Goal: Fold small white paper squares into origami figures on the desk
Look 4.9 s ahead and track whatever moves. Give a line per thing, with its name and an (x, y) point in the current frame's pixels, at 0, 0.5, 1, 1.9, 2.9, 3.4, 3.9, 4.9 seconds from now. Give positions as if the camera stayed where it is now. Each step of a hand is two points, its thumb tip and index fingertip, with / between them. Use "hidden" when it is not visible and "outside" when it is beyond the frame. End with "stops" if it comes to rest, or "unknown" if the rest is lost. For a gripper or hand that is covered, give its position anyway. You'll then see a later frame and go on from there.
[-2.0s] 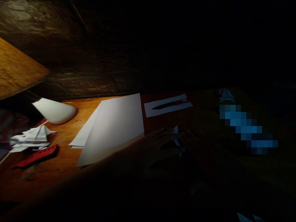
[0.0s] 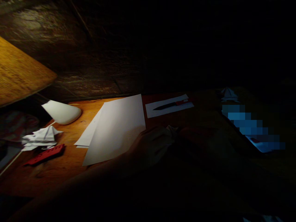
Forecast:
white paper origami figure: (172, 133) (179, 129) (173, 127) (171, 136) (173, 129) stops
left hand: (169, 143)/(175, 143) (168, 148)/(173, 140) (167, 138)/(172, 134) (166, 141)/(167, 140) (163, 138)/(169, 130) (172, 144)/(172, 133) (171, 145)/(173, 134) (167, 141)/(173, 132)
right hand: (182, 144)/(177, 136) (177, 143)/(178, 144) (179, 135)/(183, 127) (184, 143)/(174, 137) (185, 139)/(179, 130) (181, 140)/(177, 134) (180, 140)/(177, 134) (187, 134)/(178, 131)

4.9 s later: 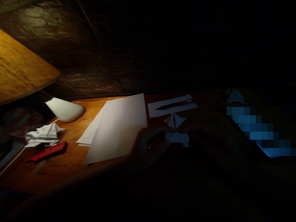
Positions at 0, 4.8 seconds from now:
left hand: (170, 142)/(176, 133) (176, 152)/(176, 152)
right hand: (191, 136)/(181, 132) (185, 150)/(182, 149)

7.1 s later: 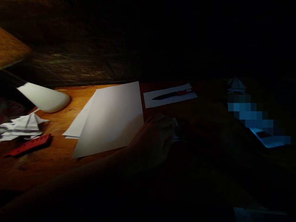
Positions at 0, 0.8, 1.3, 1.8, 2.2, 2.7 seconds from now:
left hand: (171, 137)/(174, 140) (171, 137)/(172, 140) (168, 137)/(169, 139) (171, 137)/(170, 138) (169, 137)/(168, 139) (169, 139)/(172, 137)
right hand: (190, 141)/(183, 139) (188, 144)/(179, 138) (188, 139)/(184, 139) (180, 140)/(176, 130) (179, 139)/(178, 131) (182, 136)/(178, 135)

